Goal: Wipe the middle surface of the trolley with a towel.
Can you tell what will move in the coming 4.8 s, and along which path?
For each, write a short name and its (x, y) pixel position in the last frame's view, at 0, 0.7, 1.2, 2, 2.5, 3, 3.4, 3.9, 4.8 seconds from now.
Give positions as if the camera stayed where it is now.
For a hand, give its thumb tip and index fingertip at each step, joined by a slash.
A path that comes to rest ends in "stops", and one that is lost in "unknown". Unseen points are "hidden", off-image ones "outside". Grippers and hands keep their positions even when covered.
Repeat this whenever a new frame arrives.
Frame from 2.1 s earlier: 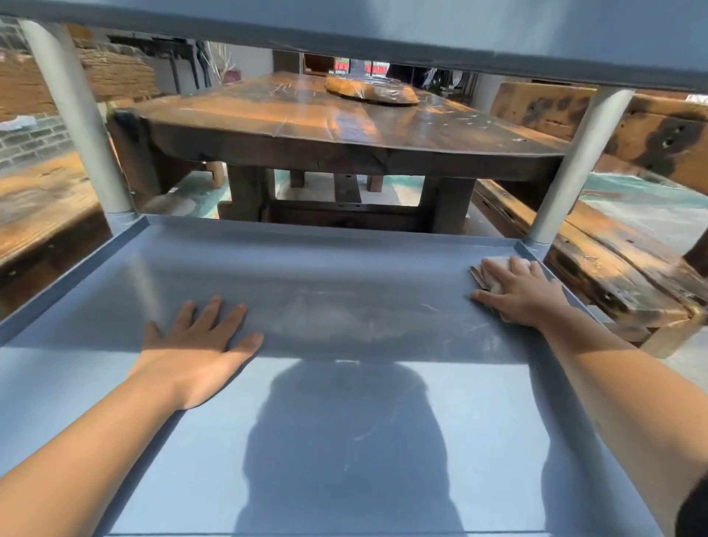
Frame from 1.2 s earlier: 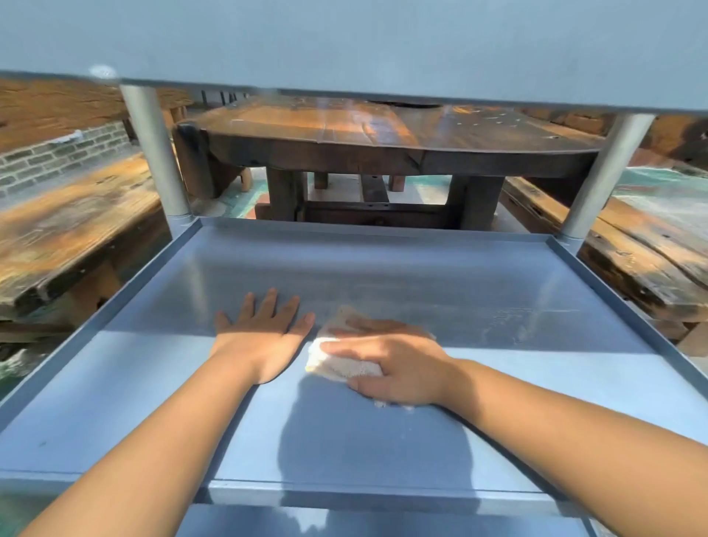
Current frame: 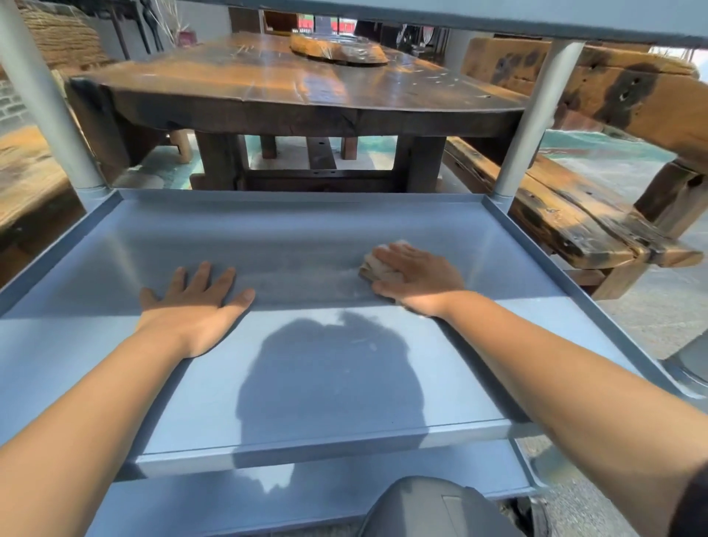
white towel: (383, 266) (408, 256) (317, 256) (319, 296) (411, 288) (266, 362) (270, 359) (512, 295) (126, 413)
left hand: (247, 290)/(231, 267) (244, 288)/(233, 268) (245, 289)/(231, 268) (239, 286)/(236, 271) (243, 284)/(235, 268) (246, 287)/(236, 270) (246, 294)/(242, 291) (248, 409)/(246, 351) (52, 451)/(93, 413)
right hand: (375, 283)/(374, 250) (398, 237)/(411, 248) (293, 238)/(287, 235) (319, 245)/(322, 254) (406, 287)/(409, 255) (252, 402)/(254, 316) (293, 377)/(263, 335) (487, 294)/(510, 264) (144, 441)/(109, 377)

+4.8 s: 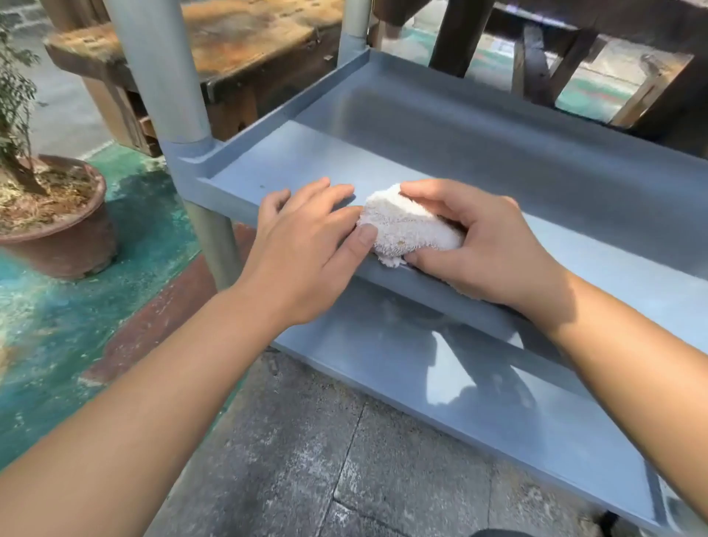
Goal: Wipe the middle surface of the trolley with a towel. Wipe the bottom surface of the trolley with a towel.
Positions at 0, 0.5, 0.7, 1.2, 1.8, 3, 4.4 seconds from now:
white towel: (404, 227) (337, 362) (372, 361) (472, 381) (446, 361) (550, 390) (570, 379)
left hand: (368, 222)/(365, 217) (348, 362)/(343, 321) (370, 354)/(375, 333) (406, 364)/(409, 334) (357, 351)/(346, 316) (366, 358)/(364, 320) (373, 352)/(358, 315)
right hand: (408, 258)/(403, 189) (343, 385)/(333, 339) (372, 383)/(371, 324) (474, 395)/(477, 360) (420, 376)/(447, 343) (527, 384)/(556, 382) (544, 373)/(582, 380)

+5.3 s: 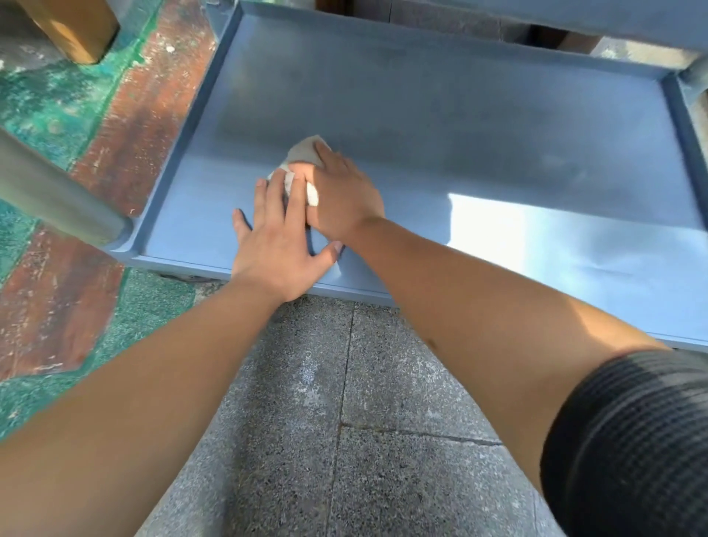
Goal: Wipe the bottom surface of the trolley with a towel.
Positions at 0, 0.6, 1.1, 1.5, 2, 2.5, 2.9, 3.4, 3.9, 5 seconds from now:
white towel: (303, 169) (630, 195) (524, 154) (305, 177) (266, 220) (326, 210) (508, 179) (540, 191) (371, 189) (638, 186)
left hand: (340, 242)/(298, 177) (343, 243)/(309, 194) (343, 242)/(307, 194) (296, 203)/(269, 179) (259, 214)/(241, 179) (307, 213)/(308, 159) (329, 229)/(325, 187) (297, 246)/(290, 200) (272, 219)/(259, 178) (285, 236)/(263, 198)
right hand: (297, 202)/(289, 172) (598, 207)/(633, 191) (495, 168)/(520, 149) (297, 211)/(298, 166) (263, 246)/(276, 185) (319, 211)/(325, 186) (517, 175)/(522, 147) (521, 210)/(521, 183) (346, 225)/(341, 188) (591, 191)/(634, 190)

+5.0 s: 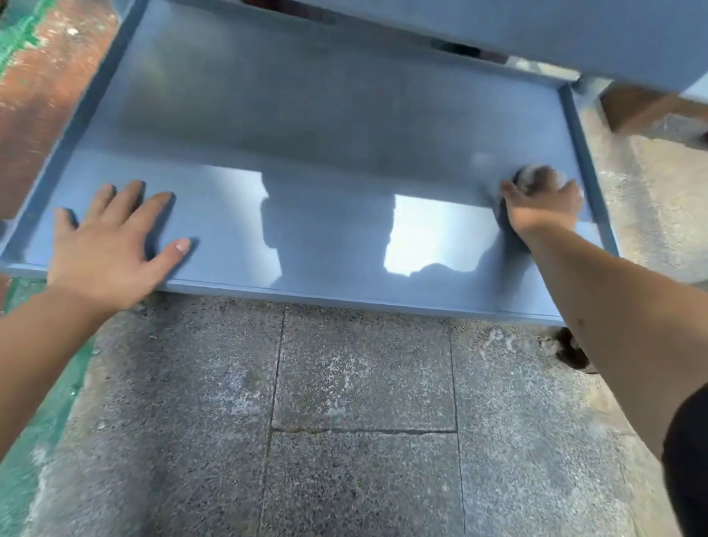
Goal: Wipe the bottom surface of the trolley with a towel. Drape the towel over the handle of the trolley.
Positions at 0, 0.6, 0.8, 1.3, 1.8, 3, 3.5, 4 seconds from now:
white towel: (539, 183) (172, 199) (85, 240) (102, 266) outside hidden hidden hidden
left hand: (191, 237)/(169, 196) (89, 198)/(75, 171) (53, 232)/(37, 202) (89, 283)/(80, 244) outside unknown
right hand: (500, 188)/(538, 187) (149, 240)/(152, 185) (73, 295)/(57, 241) (109, 297)/(119, 208) outside unknown

